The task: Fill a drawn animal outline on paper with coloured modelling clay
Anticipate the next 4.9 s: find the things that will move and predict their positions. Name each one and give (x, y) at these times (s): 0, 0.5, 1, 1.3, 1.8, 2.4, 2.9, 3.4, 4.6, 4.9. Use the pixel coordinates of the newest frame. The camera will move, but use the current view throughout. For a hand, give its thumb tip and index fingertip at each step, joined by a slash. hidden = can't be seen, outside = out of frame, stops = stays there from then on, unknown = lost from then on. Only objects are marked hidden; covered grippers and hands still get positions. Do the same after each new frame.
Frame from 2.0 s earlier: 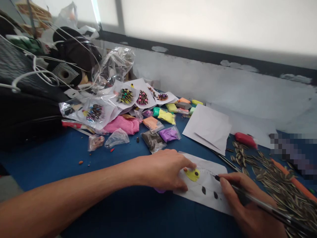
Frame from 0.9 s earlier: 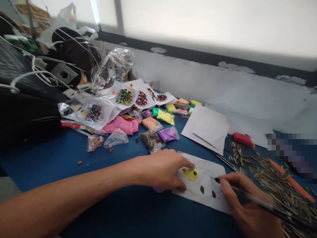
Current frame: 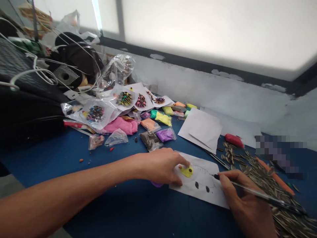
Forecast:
black pen with clear barrel: (258, 194) (256, 194) (255, 194) (255, 195) (254, 196) (256, 195) (255, 195) (254, 195) (243, 197) (243, 197)
right hand: (222, 174)/(220, 181) (217, 174)/(216, 180) (217, 175)/(218, 182) (217, 176)/(217, 181) (218, 176)/(217, 182) (221, 175)/(220, 183) (220, 176)/(220, 184) (219, 176)/(218, 183) (208, 179)/(206, 177) (208, 177)/(206, 177)

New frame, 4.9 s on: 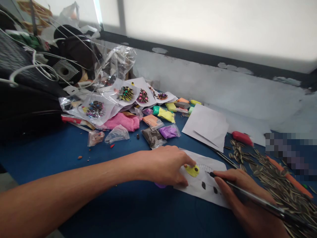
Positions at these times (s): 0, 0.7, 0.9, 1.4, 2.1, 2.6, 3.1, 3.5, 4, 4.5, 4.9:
black pen with clear barrel: (260, 202) (260, 202) (258, 202) (256, 204) (253, 204) (251, 204) (251, 204) (257, 204) (256, 205) (258, 202) (258, 203)
right hand: (217, 178)/(215, 177) (218, 180)/(216, 179) (217, 180)/(214, 176) (215, 181)/(212, 176) (214, 181)/(209, 175) (213, 184)/(208, 177) (213, 184)/(209, 178) (218, 183)/(216, 180) (215, 184)/(212, 180) (219, 182)/(217, 180) (216, 181)/(215, 180)

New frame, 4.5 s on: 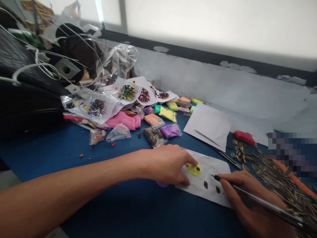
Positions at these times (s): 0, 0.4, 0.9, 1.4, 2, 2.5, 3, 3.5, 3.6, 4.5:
right hand: (222, 182)/(220, 179) (219, 181)/(218, 180) (226, 179)/(225, 180) (222, 179)/(222, 178) (222, 181)/(221, 180) (225, 182)/(224, 182) (227, 180)/(225, 180) (224, 179)/(222, 179) (225, 180)/(223, 180) (226, 182)/(224, 185)

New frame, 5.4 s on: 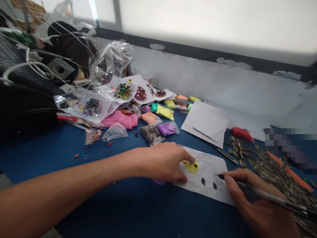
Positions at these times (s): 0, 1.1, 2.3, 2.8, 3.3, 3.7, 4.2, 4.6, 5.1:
black pen with clear barrel: (265, 196) (267, 198) (275, 202) (272, 202) (276, 203) (275, 202) (275, 203) (274, 202) (254, 201)
right hand: (225, 175)/(225, 178) (227, 177)/(226, 182) (232, 178)/(229, 181) (230, 179)/(228, 183) (236, 179)/(234, 183) (234, 178)/(231, 182) (234, 180)/(231, 184) (235, 180)/(233, 183) (216, 179)/(218, 180)

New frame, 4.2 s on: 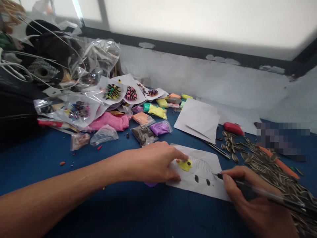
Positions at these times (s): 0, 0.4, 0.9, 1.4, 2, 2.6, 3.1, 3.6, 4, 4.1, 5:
black pen with clear barrel: (265, 194) (263, 193) (245, 194) (239, 193) (239, 195) (236, 196) (236, 198) (240, 194) (240, 195) stops
right hand: (226, 175)/(224, 179) (226, 175)/(225, 178) (208, 175)/(210, 176) (203, 175)/(203, 174) (203, 177)/(205, 178) (200, 177)/(201, 178) (202, 179)/(203, 182) (205, 175)/(207, 174) (203, 175)/(206, 175) (204, 175)/(207, 177) (204, 178)/(206, 180)

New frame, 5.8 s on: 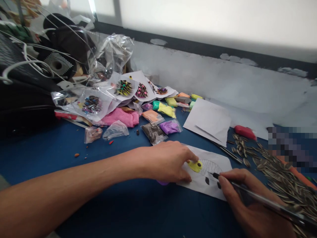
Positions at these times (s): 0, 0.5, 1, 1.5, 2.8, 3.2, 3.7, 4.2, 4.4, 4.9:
right hand: (220, 179)/(221, 179) (221, 179)/(223, 180) (220, 178)/(223, 182) (228, 180)/(229, 183) (224, 183)/(226, 183) (227, 184)/(229, 189) (227, 179)/(229, 181) (226, 180)/(228, 181) (225, 182)/(228, 184) (227, 182)/(229, 186)

